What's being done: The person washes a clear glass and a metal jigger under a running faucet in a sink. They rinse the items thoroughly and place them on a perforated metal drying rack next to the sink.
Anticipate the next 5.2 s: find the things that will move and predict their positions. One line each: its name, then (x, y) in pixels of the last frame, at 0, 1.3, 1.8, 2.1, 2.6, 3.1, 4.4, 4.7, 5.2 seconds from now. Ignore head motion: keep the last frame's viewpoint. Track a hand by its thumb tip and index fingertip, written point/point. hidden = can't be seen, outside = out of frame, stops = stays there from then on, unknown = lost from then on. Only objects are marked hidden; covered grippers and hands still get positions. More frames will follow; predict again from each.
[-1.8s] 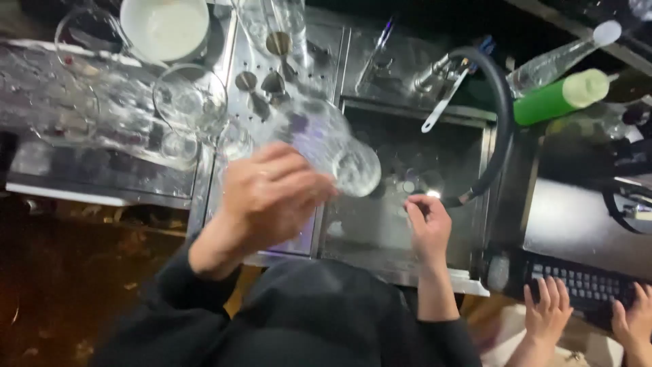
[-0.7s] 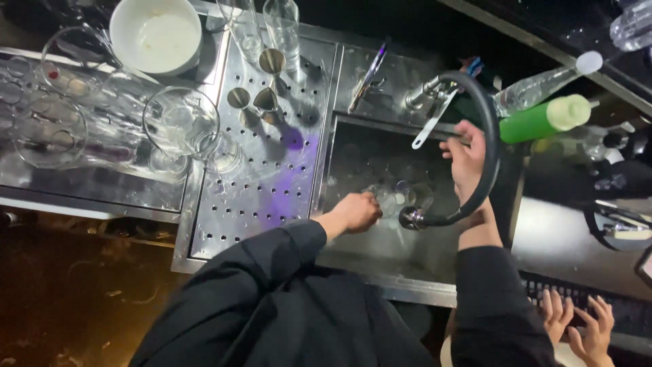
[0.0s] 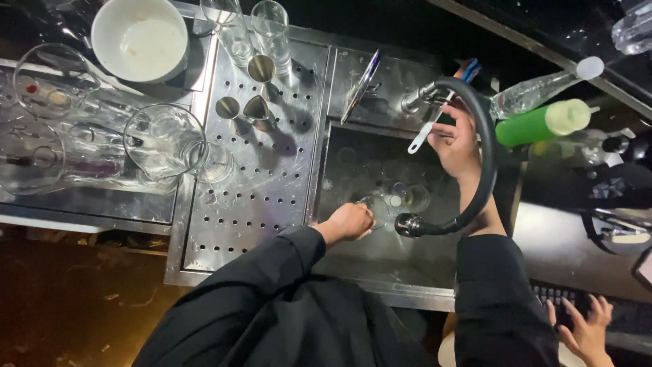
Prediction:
clear glass pitcher: (373, 212) (374, 217) (372, 220) (370, 227) (370, 228) (370, 229) (365, 241) (363, 237) (363, 236)
black flexible faucet hose: (488, 145) (483, 143) (474, 145) (471, 145) (470, 145) (467, 147) (472, 147) stops
left hand: (370, 234)/(363, 225) (376, 237)/(367, 225) (376, 233)/(364, 228) (365, 232)/(358, 235) (362, 230)/(356, 223) (360, 235)/(356, 218) (379, 247)/(374, 236) (363, 231)/(364, 231) (368, 228)/(367, 229)
right hand: (431, 135)/(447, 109) (468, 227)/(415, 223) (449, 229)/(401, 222) (443, 230)/(395, 226) (441, 227)/(392, 224) (435, 225)/(386, 224) (445, 227)/(399, 222) stops

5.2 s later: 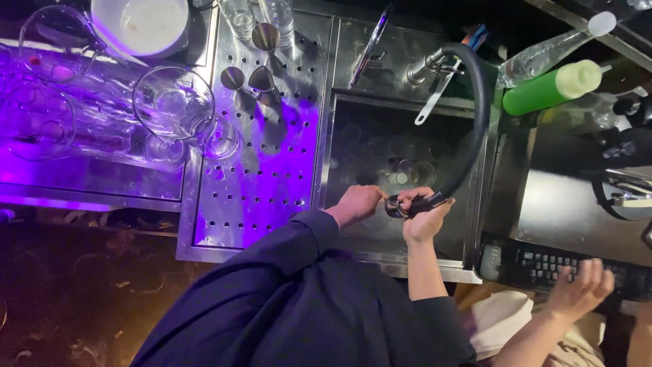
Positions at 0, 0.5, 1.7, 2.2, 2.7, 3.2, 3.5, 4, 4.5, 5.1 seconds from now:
clear glass pitcher: (371, 212) (370, 211) (372, 216) (374, 220) (370, 197) (400, 212) (414, 217) (390, 197) (370, 198) (369, 192)
black flexible faucet hose: (482, 111) (482, 109) (484, 109) (487, 109) (495, 111) (513, 114) (512, 113) (504, 114) (493, 109) (490, 110)
left hand: (375, 204)/(374, 205) (371, 207)/(370, 207) (383, 208)/(381, 210) (377, 245)/(371, 235) (380, 187)/(376, 199) (379, 163)/(381, 173) (383, 165)/(384, 176) (386, 164)/(382, 173) (377, 204)/(370, 209) (371, 200)/(363, 197)
right hand: (456, 197)/(410, 193) (457, 197)/(411, 193) (458, 196)/(412, 192) (462, 199)/(417, 192) (478, 202)/(432, 188) (508, 193)/(461, 179) (506, 190)/(459, 178) (495, 189)/(451, 180) (433, 193)/(423, 205) (457, 177)/(417, 185)

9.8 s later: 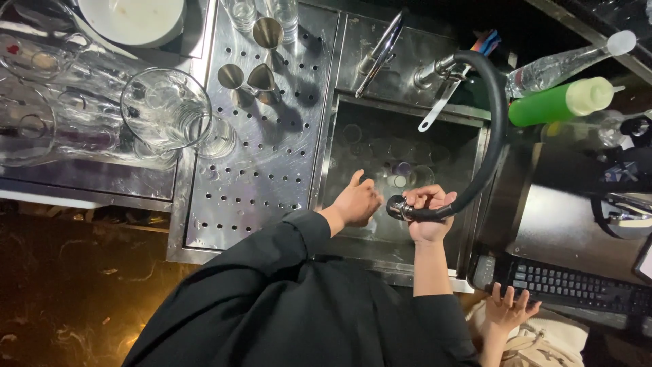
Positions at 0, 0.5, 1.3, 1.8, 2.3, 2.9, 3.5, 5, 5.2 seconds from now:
clear glass pitcher: (369, 201) (368, 201) (364, 199) (363, 197) (365, 200) (378, 208) (413, 218) (416, 226) (411, 212)
black flexible faucet hose: (499, 120) (500, 120) (501, 121) (503, 121) (500, 122) (533, 123) (542, 124) (533, 121) (533, 121)
left hand: (371, 213)/(371, 204) (374, 217)/(368, 212) (369, 213)/(363, 206) (368, 205)/(362, 204) (366, 202)/(364, 199) (371, 179)/(365, 183) (374, 174)/(378, 181) (371, 161)/(373, 171) (360, 156)/(367, 163)
right hand: (457, 190)/(421, 190) (457, 190)/(420, 189) (458, 191)/(420, 190) (459, 190)/(422, 190) (459, 191)/(421, 190) (510, 198)/(483, 194) (523, 193)/(491, 186) (442, 93)/(467, 74) (442, 76)/(461, 60)

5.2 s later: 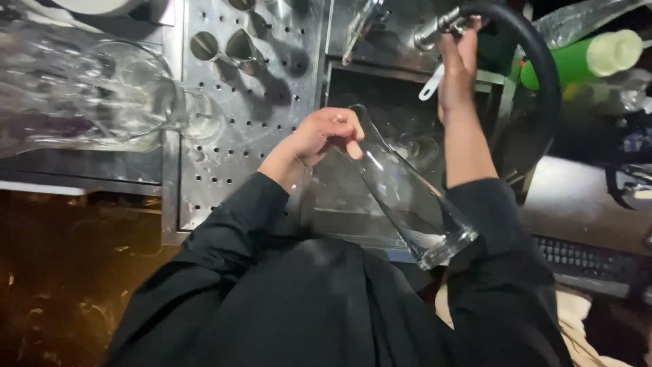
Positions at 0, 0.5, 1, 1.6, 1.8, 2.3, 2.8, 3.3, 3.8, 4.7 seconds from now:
clear glass pitcher: (407, 191) (409, 203) (233, 225) (110, 208) (98, 193) (110, 170) (115, 154) (144, 150) (151, 147) (145, 150)
clear glass pitcher: (148, 100) (148, 100) (148, 100) (148, 100) (148, 100) (148, 100) (153, 81) (149, 73) stops
metal jigger: (248, 7) (248, 7) (248, 7) (248, 7) (248, 7) (248, 7) (248, 7) (248, 7) (248, 7) (264, 2)
left hand: (353, 132)/(360, 138) (373, 161)/(376, 169) (246, 255)/(229, 268) (133, 228)/(132, 256) (120, 211)/(115, 236) (126, 185)/(121, 208) (127, 159)/(127, 182) (160, 157)/(126, 134) (167, 157)/(163, 147) (265, 32)/(276, 21)
right hand: (446, 34)/(469, 14) (439, 114)/(449, 94) (365, 162)/(366, 136) (283, 200)/(274, 165) (286, 200)/(279, 166) (256, 174)/(234, 137) (243, 159)/(212, 117) (292, 178)/(285, 135) (303, 194)/(303, 152) (367, 177)/(376, 140)

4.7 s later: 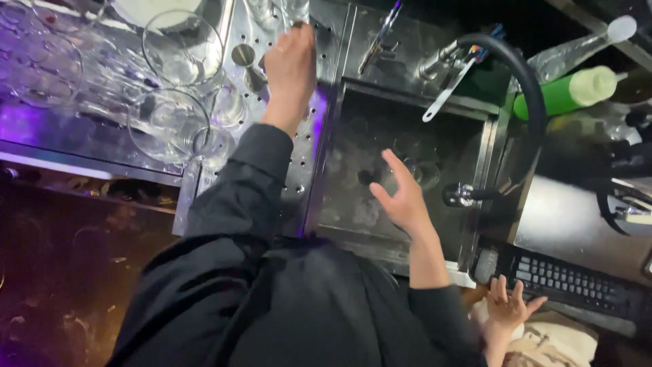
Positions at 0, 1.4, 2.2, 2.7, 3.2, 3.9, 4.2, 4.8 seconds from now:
metal jigger: (296, 31) hidden hidden hidden hidden (387, 195) (391, 190) (391, 199)
left hand: (293, 56)/(304, 46) (355, 200)/(354, 203) (363, 201)/(369, 200) (375, 201)/(380, 200) (387, 209)/(384, 210) (381, 211)/(377, 204) (387, 203)/(382, 201) (387, 198)/(393, 192)
right hand: (374, 185)/(384, 153) (468, 172)/(461, 169) (441, 173)/(424, 171) (440, 173)/(424, 170) (457, 81)/(470, 69) (490, 84)/(483, 68) (488, 155)/(446, 144) (391, 213)/(386, 205)

